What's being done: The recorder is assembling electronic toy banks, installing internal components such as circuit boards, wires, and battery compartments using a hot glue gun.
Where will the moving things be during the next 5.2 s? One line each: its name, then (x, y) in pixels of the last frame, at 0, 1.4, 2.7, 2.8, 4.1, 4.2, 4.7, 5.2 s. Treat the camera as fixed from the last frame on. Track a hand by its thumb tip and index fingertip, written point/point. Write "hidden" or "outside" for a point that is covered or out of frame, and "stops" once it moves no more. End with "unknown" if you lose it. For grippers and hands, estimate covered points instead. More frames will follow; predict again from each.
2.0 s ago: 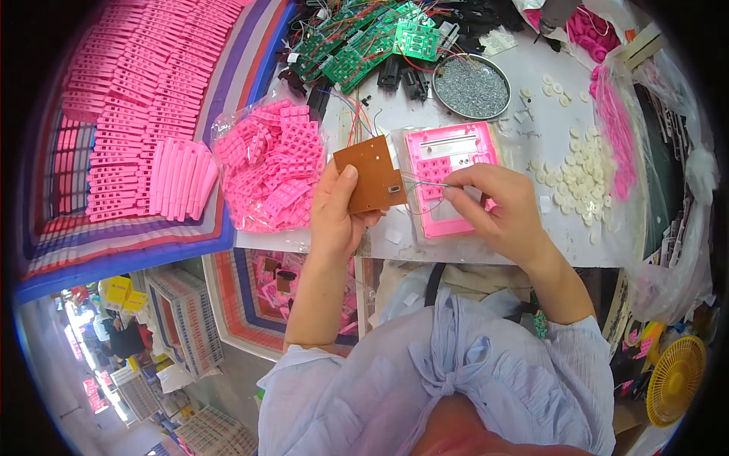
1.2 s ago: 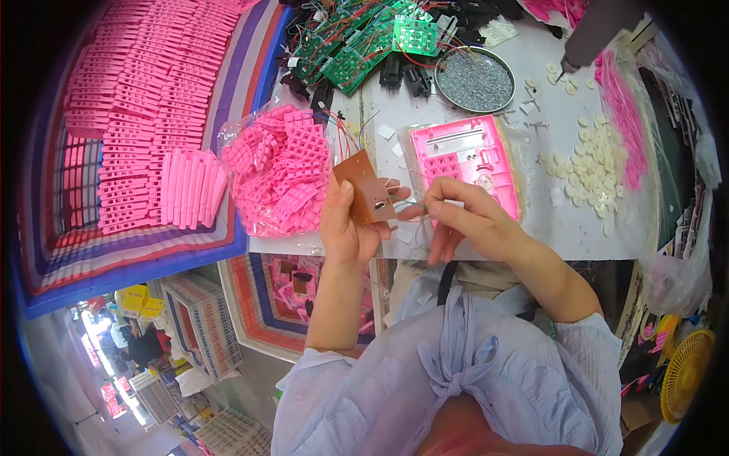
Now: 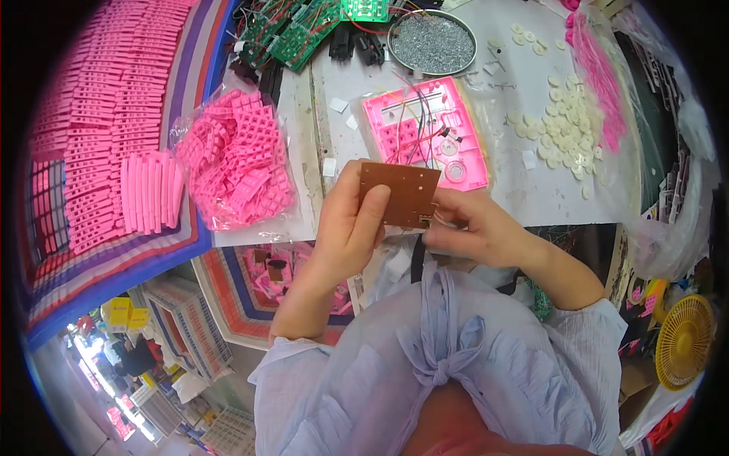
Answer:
brown circuit board with wires: (399, 195) (410, 143) (404, 142) stops
gray electric screwdriver: outside outside outside outside (571, 125) (564, 99) (481, 56) (533, 64)
left hand: (381, 184)/(391, 176) (377, 207)/(367, 182) (435, 52)/(434, 50) (436, 49)/(431, 46) (431, 186)/(423, 178) (417, 167)/(406, 162) (416, 167)/(411, 167) (418, 160)/(416, 155)
right hand: (427, 246)/(421, 223) (416, 134)/(407, 112) outside outside (509, 163)/(491, 112) (485, 123)/(476, 85) (406, 94)/(412, 82) (442, 104)/(424, 68)

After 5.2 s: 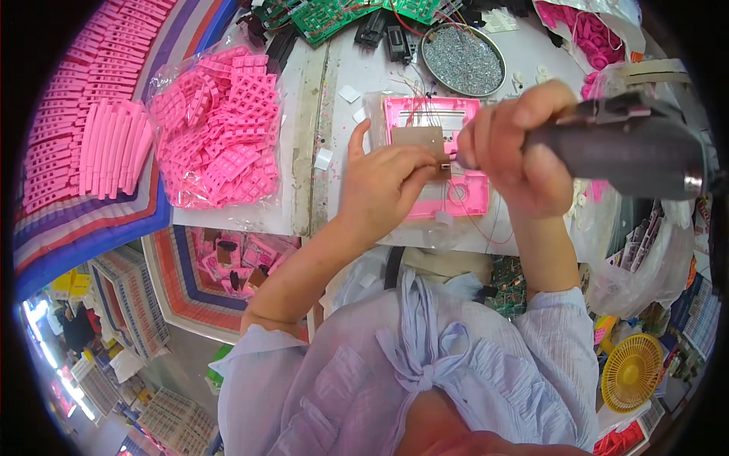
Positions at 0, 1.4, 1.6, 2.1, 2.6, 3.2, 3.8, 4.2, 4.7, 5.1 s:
gray electric screwdriver: (609, 150) (551, 159) (548, 159) (585, 174) (545, 108) (494, 81) (587, 39) stops
left hand: (426, 174)/(427, 169) (448, 41)/(441, 45) (456, 39)/(444, 40) (409, 179)/(407, 173) (405, 182)/(396, 175) (432, 230)/(430, 218) (424, 175)/(420, 172) (419, 187)/(419, 176) (415, 175)/(415, 167) (412, 181)/(411, 171)
right hand: (526, 151)/(515, 106) (459, 165)/(466, 136) (440, 170)/(453, 148) (473, 182)/(475, 145) (427, 119)/(434, 98) (388, 114)/(402, 103) (439, 175)/(436, 151) (436, 168)/(434, 163) stops

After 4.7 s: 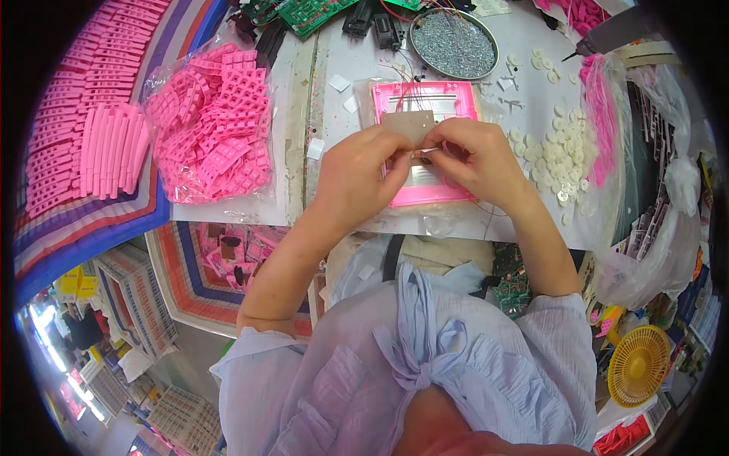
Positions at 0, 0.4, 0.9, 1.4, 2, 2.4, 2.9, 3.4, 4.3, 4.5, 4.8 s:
small orange wired circuit board: (416, 154) (414, 156) (426, 164) (420, 161) (422, 174) (417, 176) (412, 178) (406, 181) (403, 173) hidden hidden
left hand: (406, 159)/(406, 151) (404, 166)/(403, 156) (416, 167)/(416, 162) (412, 162)/(410, 156) (409, 174)/(412, 163) (410, 174)/(414, 166) (405, 179)/(414, 172) (378, 190)/(368, 179) (375, 127)/(402, 152) (397, 156)/(412, 165) (424, 186)/(423, 190)
right hand: (434, 154)/(433, 145) (431, 157)/(431, 150) (430, 175)/(430, 159) (435, 175)/(436, 168) (430, 198)/(430, 185) (425, 201)/(419, 185) (422, 200)/(417, 184) (422, 211)/(410, 186) (428, 215)/(408, 183) (430, 208)/(415, 182) (453, 176)/(447, 158)

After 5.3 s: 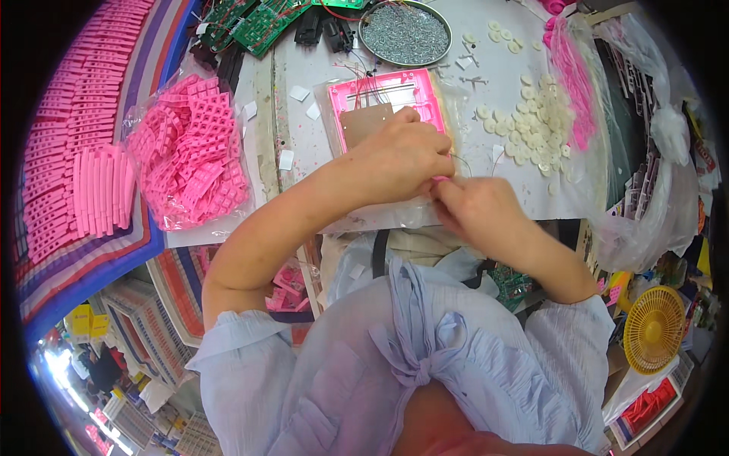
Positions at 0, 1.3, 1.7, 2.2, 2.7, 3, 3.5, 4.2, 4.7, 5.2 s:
left hand: (432, 183)/(438, 177) (409, 198)/(412, 189) (409, 200)/(426, 185) (411, 204)/(435, 183) (360, 96)/(352, 89) (340, 86)/(330, 70) (357, 92)/(355, 79) (373, 106)/(372, 98) (390, 114)/(385, 107) (395, 118)/(394, 113)
right hand: (440, 208)/(441, 196) (451, 194)/(451, 187) (448, 187)/(445, 179) (453, 179)/(437, 162) (377, 94)/(392, 88) (386, 89)/(390, 90) (362, 139)/(352, 129) (391, 119)/(398, 113) (412, 137)/(420, 134) (413, 133)/(417, 126)

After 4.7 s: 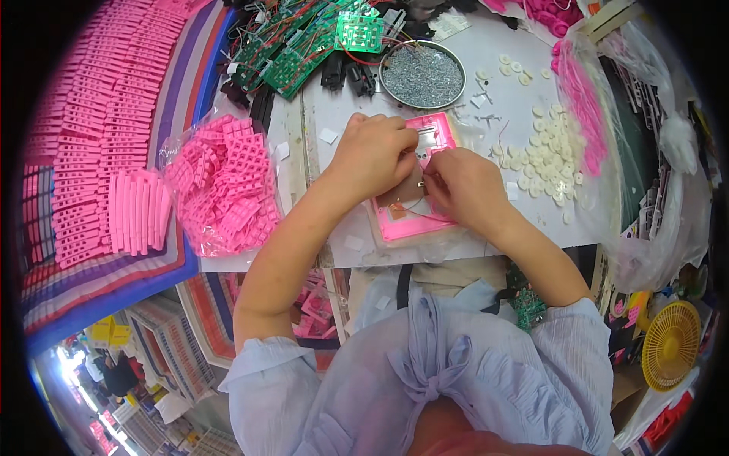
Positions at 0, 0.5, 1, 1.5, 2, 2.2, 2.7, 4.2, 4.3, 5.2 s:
left hand: (410, 155)/(406, 149) (415, 158)/(414, 153) (411, 148)/(401, 140) (408, 148)/(403, 136) (408, 142)/(403, 140) (420, 139)/(414, 131) (387, 126)/(376, 125) (395, 167)/(394, 161) (393, 168)/(393, 162) (389, 173)/(388, 167)
right hand: (431, 177)/(438, 173) (432, 174)/(435, 167) (428, 148)/(431, 140) (437, 168)/(431, 160) (435, 168)/(423, 152) (435, 175)/(421, 150) (436, 183)/(428, 159) (472, 155)/(460, 140) (488, 137)/(478, 121) (534, 65)/(534, 54)

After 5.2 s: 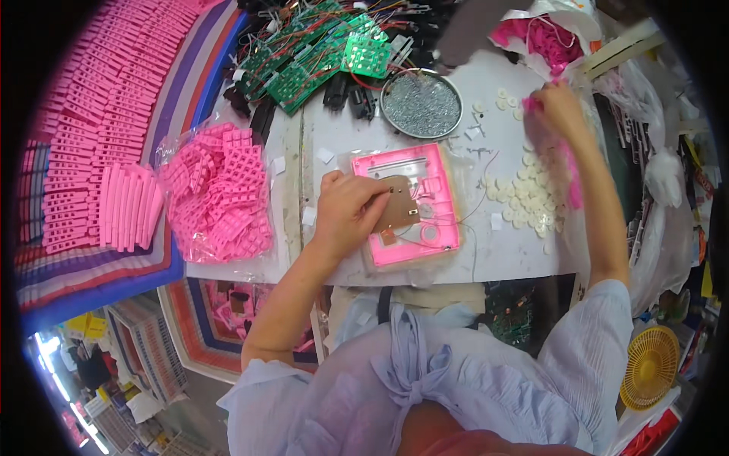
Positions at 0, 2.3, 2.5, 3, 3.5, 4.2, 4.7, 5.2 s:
gray electric screwdriver: (469, 27) (469, 27) (469, 27) (469, 27) (469, 27) (544, 50) (594, 76) (596, 170)
small magenta plastic piece: (531, 104) (528, 135) (528, 135) (528, 135) (528, 135) (528, 135) (528, 135) hidden
left hand: (382, 197)/(382, 191) (378, 187)/(376, 181) (383, 187)/(381, 180) (386, 199)/(392, 187) (395, 185)/(390, 178) (391, 185)/(386, 176) (424, 110)/(415, 107) (425, 208)/(420, 201)
right hand: (530, 100)/(531, 90) (420, 201)/(420, 169) (423, 209)/(414, 177) (417, 206)/(409, 187) (419, 208)/(410, 190) (452, 193)/(440, 160) (565, 82)/(559, 57) (513, 184)/(506, 96)

